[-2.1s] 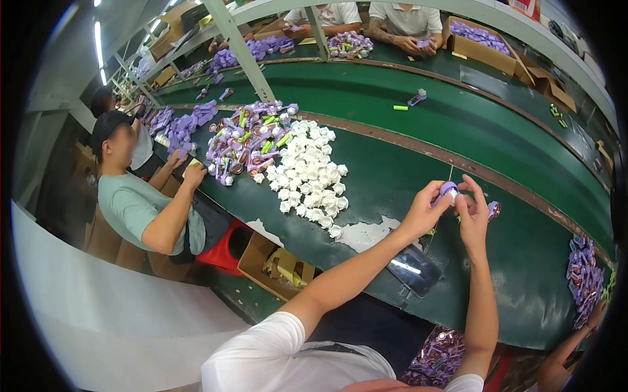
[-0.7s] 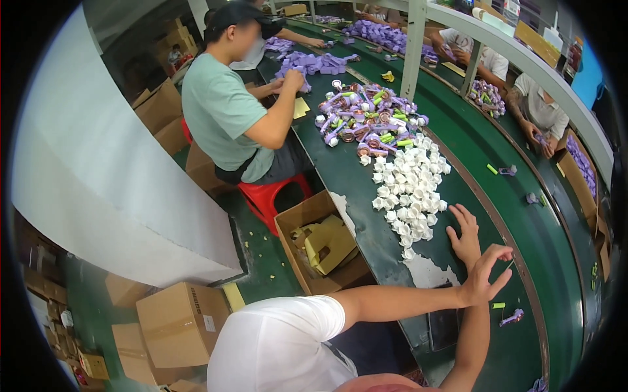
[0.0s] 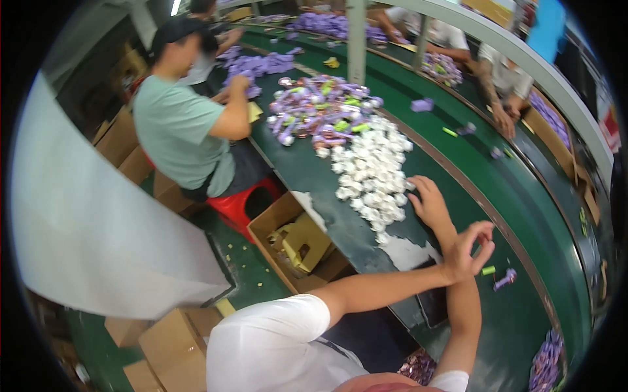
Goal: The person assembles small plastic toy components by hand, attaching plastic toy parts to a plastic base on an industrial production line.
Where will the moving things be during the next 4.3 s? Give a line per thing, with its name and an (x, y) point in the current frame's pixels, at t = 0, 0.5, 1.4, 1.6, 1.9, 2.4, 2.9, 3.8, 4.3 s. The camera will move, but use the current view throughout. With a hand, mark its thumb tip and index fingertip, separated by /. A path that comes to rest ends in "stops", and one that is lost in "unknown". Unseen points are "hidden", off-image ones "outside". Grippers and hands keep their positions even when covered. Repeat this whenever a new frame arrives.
purple toy fan body with green battery: (506, 279) (506, 279) (494, 269) (475, 280) (480, 257) (481, 231) (486, 237) (500, 266) (510, 275)
white plastic fan blade: (408, 186) (466, 211) (487, 276) (481, 269) (499, 271) (489, 293) (487, 287) (502, 276) (499, 277)
left hand: (490, 244)/(490, 223) (496, 233)/(495, 220) (495, 262)/(501, 263) (491, 257)/(496, 261) (486, 232)/(484, 243) (481, 237)/(478, 210) (483, 236)/(485, 220) (486, 274)/(492, 263) (488, 283)/(499, 271)
right hand: (412, 197)/(411, 181) (463, 222)/(470, 214) (482, 278)/(486, 279) (478, 274)/(479, 272) (501, 272)/(493, 276) (499, 282)/(495, 293) (482, 291)/(489, 283) (495, 279)/(507, 272) (490, 280)/(503, 274)

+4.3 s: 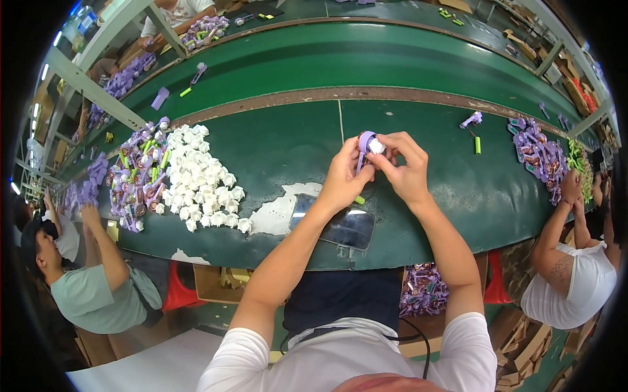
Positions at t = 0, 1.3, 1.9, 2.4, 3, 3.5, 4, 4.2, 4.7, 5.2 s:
purple toy fan body with green battery: (365, 145) (359, 149) (246, 74) stops
purple toy fan body with green battery: (472, 120) (472, 120) (472, 120) (459, 114) (331, 138) (329, 131) (356, 138) (353, 138) (354, 137) (347, 127)
white plastic fan blade: (376, 146) (373, 160) hidden hidden hidden hidden hidden hidden hidden hidden
white plastic fan blade: hidden hidden hidden hidden hidden hidden (247, 187) (255, 184) (260, 178) (355, 127)
left hand: (373, 161)/(372, 140) (382, 171)/(374, 146) (366, 142)/(336, 124) (374, 147)/(365, 137) (343, 129)/(344, 127) (330, 125)/(339, 128) (368, 148)/(365, 135) (363, 148)/(361, 135) (360, 143)/(359, 135) (350, 136)/(343, 122)
right hand: (372, 156)/(378, 139) (379, 164)/(373, 137) (416, 82)/(424, 82) (452, 123)/(452, 117) (355, 173)/(340, 166) (327, 158)/(320, 139) (257, 196)/(252, 186) (259, 190)/(269, 187) (265, 184)/(261, 171) (355, 137)/(357, 118)

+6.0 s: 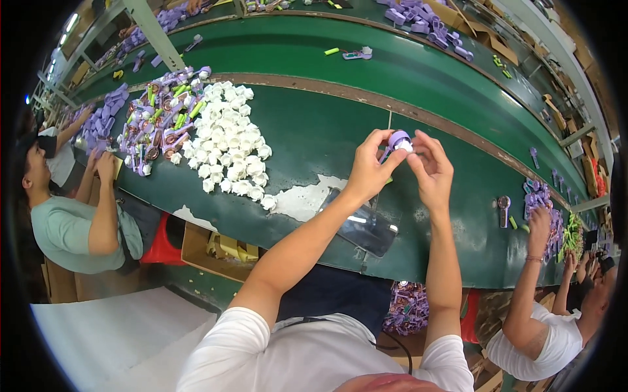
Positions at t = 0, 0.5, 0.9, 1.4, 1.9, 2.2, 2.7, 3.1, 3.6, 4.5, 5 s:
purple toy fan body with green battery: (395, 141) (393, 146) (360, 28) (360, 28) (360, 28) (360, 28) (357, 24) (350, 21) (386, 110) (408, 141) (411, 153)
purple toy fan body with green battery: (503, 210) (503, 210) (503, 210) (434, 153) (370, 139) (366, 141) (372, 156) (367, 165) stops
white plastic fan blade: (403, 147) (402, 150) hidden hidden hidden hidden (355, 23) (343, 31) (383, 108) hidden hidden
left hand: (403, 151)/(397, 135) (404, 155)/(398, 140) (380, 140)/(359, 120) (403, 155)/(396, 148) (377, 137)/(370, 129) (365, 144)/(357, 132) (368, 151)/(360, 141) (318, 112)/(313, 104) (363, 125)/(370, 81) (381, 138)/(381, 113) (374, 157)/(388, 127)
right hand: (405, 157)/(411, 133) (406, 150)/(400, 137) (434, 129)/(452, 120) (435, 170)/(441, 169) (389, 149)/(393, 141) (371, 66)/(379, 67) (361, 32)/(367, 35) (370, 38)/(369, 43) (392, 134)/(379, 146) (391, 161)/(388, 157) (395, 165)/(388, 162)

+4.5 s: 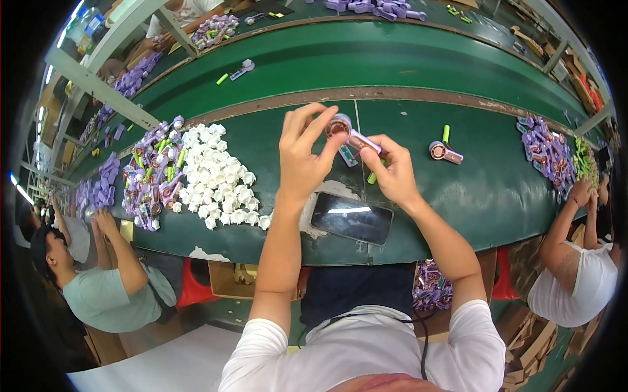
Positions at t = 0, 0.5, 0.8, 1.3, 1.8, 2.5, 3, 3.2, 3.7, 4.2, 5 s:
purple toy fan body with green battery: (350, 134) (359, 146) (356, 149) (343, 151) (332, 154) (289, 75) (182, 127) stops
purple toy fan body with green battery: (347, 155) (347, 155) (347, 155) (347, 155) (347, 155) (351, 159) (337, 122) (325, 124) (307, 139) (301, 147) (306, 169)
white plastic fan blade: hidden hidden hidden hidden hidden hidden (235, 157) (246, 157) (311, 111) (386, 155) (370, 128)
left hand: (341, 134)/(332, 111) (343, 153)/(344, 121) (342, 155)/(346, 130) (343, 153)/(345, 130) (345, 154)/(348, 129) (348, 157)/(360, 140) (355, 123)/(354, 113) (340, 117)/(339, 106) (326, 108)/(331, 107) (325, 110)/(332, 113) (365, 136)/(362, 127)
right hand: (361, 151)/(359, 148) (366, 154)/(360, 153) (363, 157)/(361, 161) (363, 158)/(360, 160) (366, 159)/(365, 161) (321, 59)/(325, 41) (242, 159)/(236, 150) (244, 155)/(246, 149) (319, 107)/(318, 100) (389, 161)/(391, 154) (374, 134)/(371, 121)

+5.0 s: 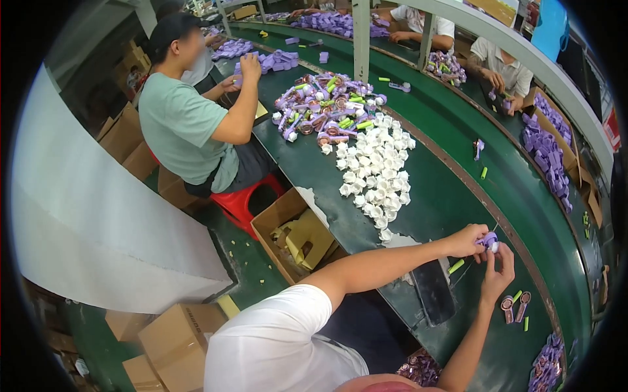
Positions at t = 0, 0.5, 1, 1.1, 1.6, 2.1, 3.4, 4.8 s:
purple toy fan body with green battery: (487, 240) (487, 237) (492, 242) (488, 241) (487, 153) stops
purple toy fan body with green battery: (507, 308) (507, 308) (507, 308) (507, 308) (507, 308) (508, 300) (475, 218) (477, 231)
left hand: (483, 248)/(487, 241) (490, 249)/(488, 242) (492, 254)/(492, 244) (492, 253)/(490, 245) (491, 230)/(489, 208) (492, 263)/(491, 255) (481, 225)/(479, 215) (476, 241)/(480, 235)
right hand: (491, 253)/(498, 244) (487, 254)/(496, 242) (496, 253)/(497, 241) (496, 252)/(495, 242) (514, 223)/(518, 222) (512, 300)/(517, 294) (479, 244)/(498, 229) (403, 220)/(404, 208)

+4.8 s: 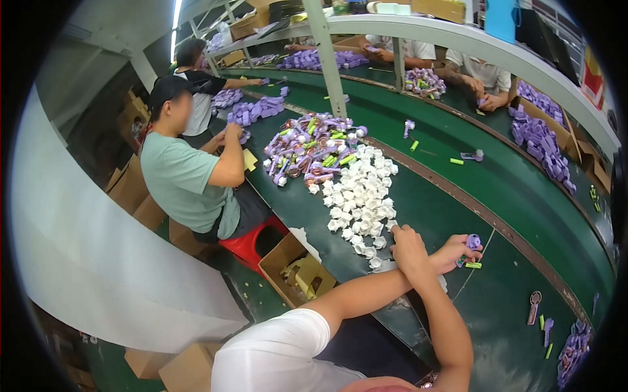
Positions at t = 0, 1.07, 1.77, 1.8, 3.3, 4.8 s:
purple toy fan body with green battery: (472, 244) (474, 238) (490, 265) (489, 264) (481, 169) (481, 169)
purple toy fan body with green battery: (534, 306) (534, 306) (534, 306) (534, 306) hidden (461, 216)
white plastic fan blade: (391, 226) (475, 285) (489, 273) (488, 272) (480, 171) (480, 171)
left hand: (476, 253)/(479, 246) (474, 249)/(481, 239) (488, 284)/(496, 268) (489, 283)/(496, 268) (469, 235)/(460, 218) (473, 229)/(468, 210)
right hand: (397, 246)/(396, 234) (471, 291)/(479, 278) (487, 278)/(498, 271) (486, 278)/(496, 271) (533, 246)/(550, 241) (411, 232)/(413, 217)

